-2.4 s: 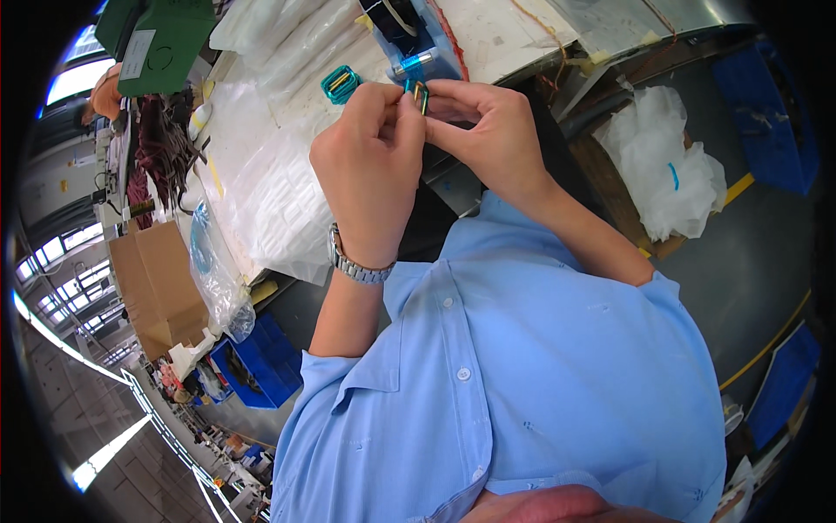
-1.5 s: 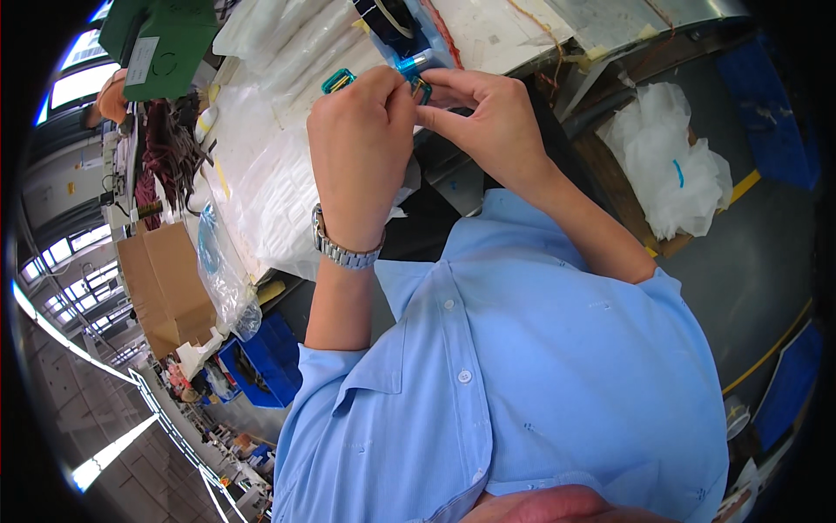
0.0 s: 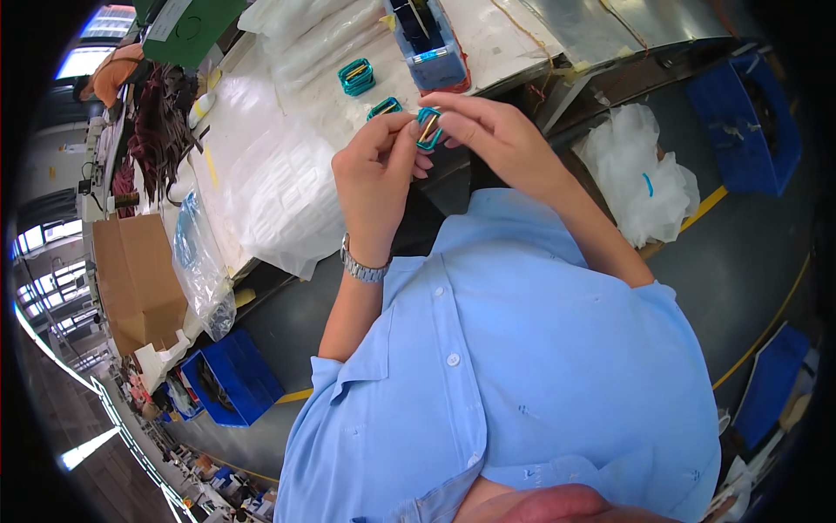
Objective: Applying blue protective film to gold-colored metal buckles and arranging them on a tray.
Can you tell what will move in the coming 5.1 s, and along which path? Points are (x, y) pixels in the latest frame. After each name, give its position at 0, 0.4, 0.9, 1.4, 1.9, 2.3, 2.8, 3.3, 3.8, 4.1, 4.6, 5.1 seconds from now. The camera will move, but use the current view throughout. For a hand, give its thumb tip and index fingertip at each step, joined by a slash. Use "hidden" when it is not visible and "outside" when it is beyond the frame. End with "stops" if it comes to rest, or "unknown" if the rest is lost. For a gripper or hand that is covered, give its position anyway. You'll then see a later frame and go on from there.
blue-filmed gold buckle: (428, 128) (434, 156) hidden hidden hidden hidden hidden hidden hidden hidden hidden hidden
blue-filmed gold buckle: (384, 110) (384, 110) (384, 110) (394, 114) (354, 89) (347, 61) (297, 73) (327, 73) (349, 64) hidden hidden hidden
stack of blue-filmed buckles: (357, 77) (357, 77) (357, 77) (357, 77) (357, 77) (357, 77) (357, 77) (357, 77) (357, 77) (359, 78) (363, 89) (367, 103)
white tissue wrapping sheet: (277, 183) (277, 183) (277, 183) (277, 183) (276, 182) (363, 193) (648, 174) (629, 185) (634, 156) stops
left hand: (416, 127)/(419, 127) (430, 160)/(426, 148) (389, 118)/(375, 100) (392, 115)/(383, 107) (355, 93)/(344, 75) (347, 67)/(343, 55) (287, 79)/(283, 67) (313, 82)/(309, 66) (347, 69)/(344, 56) (359, 71)/(354, 62) (353, 81)/(355, 66) (374, 106)/(365, 81)
right hand: (446, 122)/(433, 99) (435, 134)/(433, 136) (432, 131)/(425, 133) (410, 131)/(398, 144) (384, 178)/(398, 167) (418, 221)/(416, 215) (662, 196)/(674, 198) (610, 201)/(621, 195) (458, 153)/(428, 146) (371, 84)/(357, 117) (364, 69)/(341, 106) (381, 87)/(357, 109)

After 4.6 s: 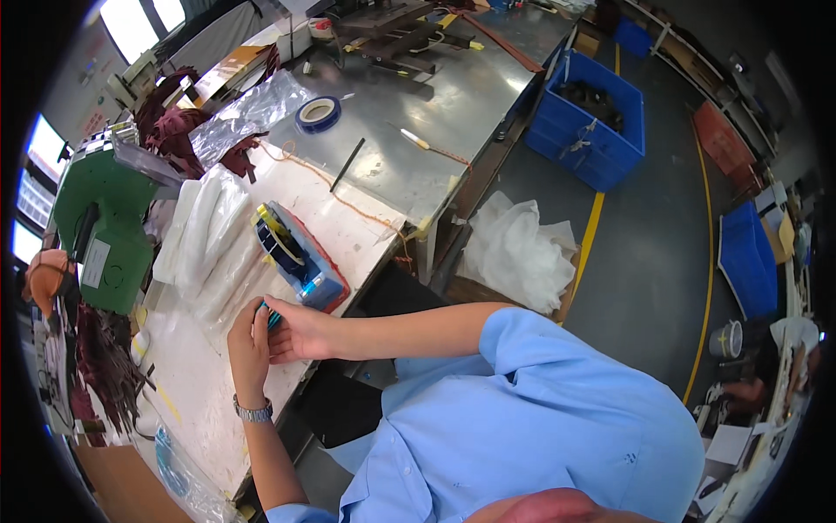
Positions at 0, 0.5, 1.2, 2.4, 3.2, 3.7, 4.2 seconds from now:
stack of blue-filmed buckles: (270, 315) (279, 326) (259, 343) (251, 342) (250, 340) (241, 351) outside
left hand: (261, 311)/(257, 295) (285, 328)/(270, 309) (270, 350)/(238, 322) (266, 343)/(230, 316) (263, 347)/(232, 323) (262, 355)/(219, 341) outside
right hand: (265, 295)/(259, 332) (283, 306)/(273, 331) (270, 344)/(262, 325) (235, 318)/(227, 305) (265, 346)/(244, 318) (237, 305)/(236, 319) (234, 492)/(186, 475)

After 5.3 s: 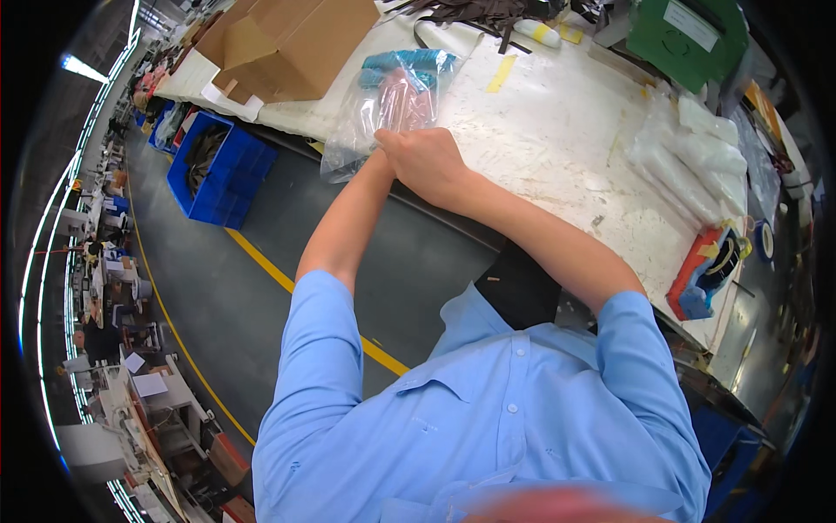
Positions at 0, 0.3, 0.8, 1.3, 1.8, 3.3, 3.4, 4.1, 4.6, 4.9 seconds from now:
white tissue pack of gold buckles: (708, 122) (708, 122) (708, 122) (708, 122) (708, 122) (708, 122) (708, 122) (732, 146) (612, 210) (583, 201)
left hand: (423, 90)/(405, 73) (426, 91)/(402, 73) (415, 82)/(394, 75) (414, 76)/(391, 67) (407, 72)/(397, 69) (523, 187)/(525, 188) (560, 181)/(561, 182) (712, 150)/(705, 142) (620, 180)/(613, 199) (568, 156)/(573, 184)
right hand: (393, 148)/(390, 144) (397, 157)/(392, 148) (392, 159)/(391, 156) (399, 162)/(388, 148) (387, 155)/(388, 152) (514, 271)/(510, 250) (532, 279)/(528, 259) (622, 340)/(616, 326) (653, 285)/(692, 249) (603, 230)/(604, 195)

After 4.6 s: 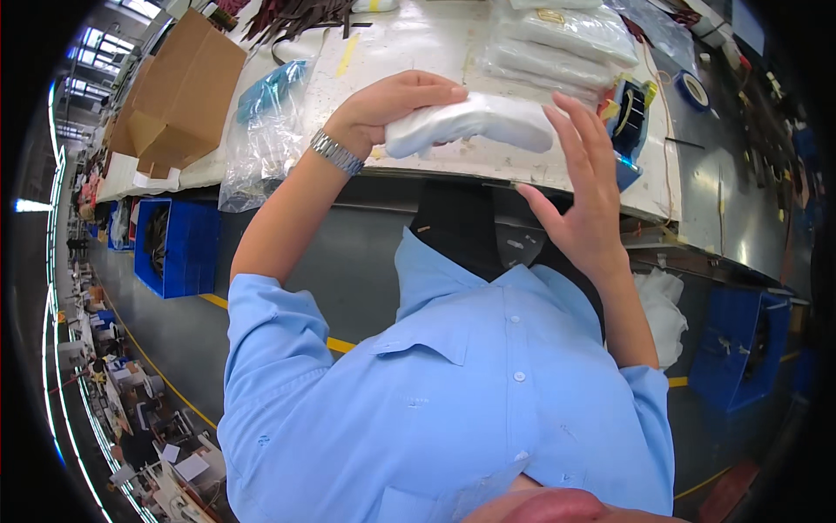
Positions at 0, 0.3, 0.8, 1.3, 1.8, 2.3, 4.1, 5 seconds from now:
white tissue pack of gold buckles: (470, 120) (450, 127) (449, 119) (459, 125) (440, 129) (441, 127) (446, 132) (447, 131)
thin blade tool with pale handle: (720, 199) (720, 199) (720, 199) (720, 199) (720, 199) (720, 199) hidden (486, 136)
left hand: (462, 89)/(473, 111) (415, 94)/(438, 117) (398, 101)/(408, 95) (401, 100)/(402, 107) (385, 106)/(390, 108) (380, 114)/(386, 107) (440, 134)/(435, 111) (430, 130)/(430, 107)
right hand: (541, 170)/(551, 110) (478, 144)/(472, 114) (479, 126)/(469, 136) (515, 113)/(505, 108) (489, 143)/(482, 115) (494, 150)/(490, 122) (719, 182)/(718, 162) (483, 136)/(495, 139)

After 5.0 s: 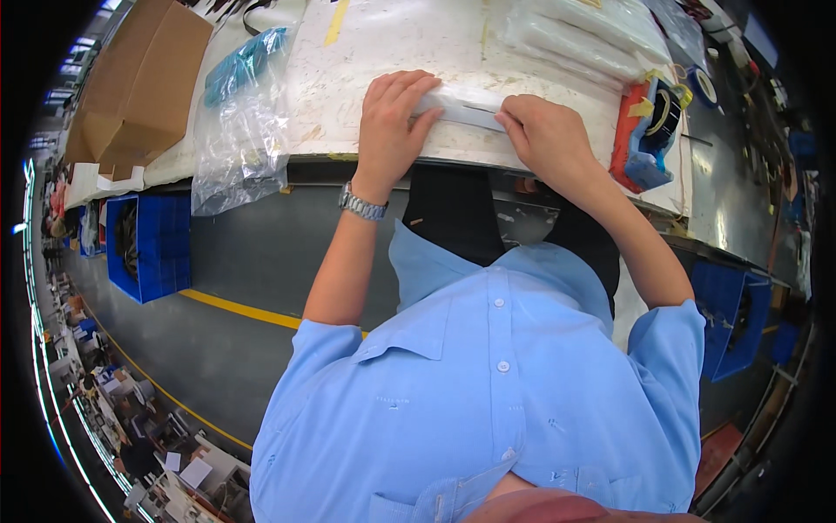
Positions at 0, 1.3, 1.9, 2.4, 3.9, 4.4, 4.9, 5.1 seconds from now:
white tissue pack of gold buckles: (457, 109) (466, 108) (467, 108) (458, 102) (439, 93) (431, 98) (429, 92) (426, 103)
thin blade tool with pale handle: (499, 115) (509, 69) (742, 184) hidden (727, 192) stops
left hand: (437, 108)/(438, 81) (434, 103)/(438, 85) (424, 107)/(427, 86) (411, 110)/(417, 82) (395, 110)/(397, 99) (405, 119)/(400, 105) (375, 117)/(381, 112) (372, 142)/(379, 135)
right hand: (501, 117)/(511, 120) (519, 74)/(530, 98) (738, 185)/(741, 180) (734, 154)/(734, 134) (467, 51)/(462, 68) (473, 64)/(476, 88) (490, 68)/(478, 89) (484, 97)/(483, 117)

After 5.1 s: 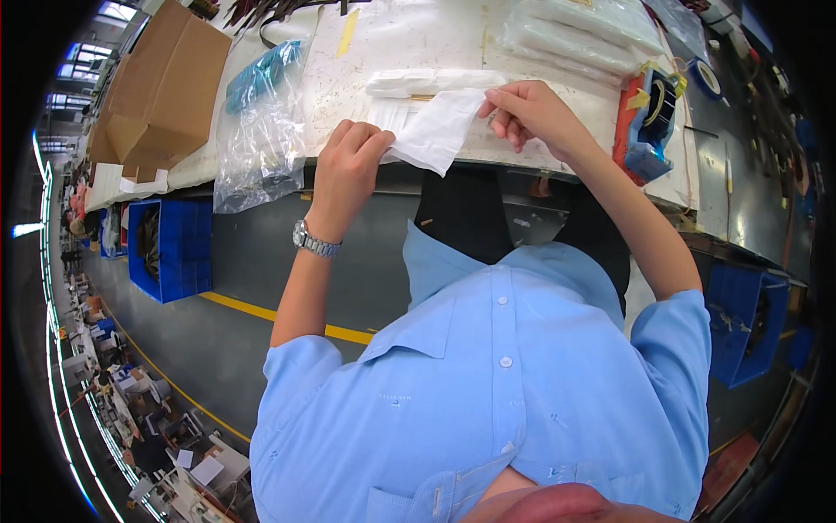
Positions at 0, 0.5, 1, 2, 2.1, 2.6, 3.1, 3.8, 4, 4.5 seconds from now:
white tissue pack of gold buckles: (431, 107) (429, 114) (433, 106) (420, 113) (420, 113) (424, 112) (426, 120) (428, 134) (430, 140) (425, 145)
left hand: (383, 145)/(388, 138) (384, 95)/(383, 83) (383, 64)/(377, 54) (348, 99)/(353, 91) (333, 106)/(339, 98) (370, 103)/(393, 80) (347, 153)/(376, 127) (322, 168)/(346, 151) (321, 174)/(345, 157) (291, 169)/(315, 142)
right hand: (486, 100)/(487, 119) (477, 89)/(479, 72) (485, 68)/(486, 48) (499, 81)/(497, 78) (524, 86)/(524, 84) (490, 127)/(463, 105) (498, 155)/(483, 141) (529, 169)/(510, 158) (533, 183)/(513, 173) (518, 180)/(493, 160)

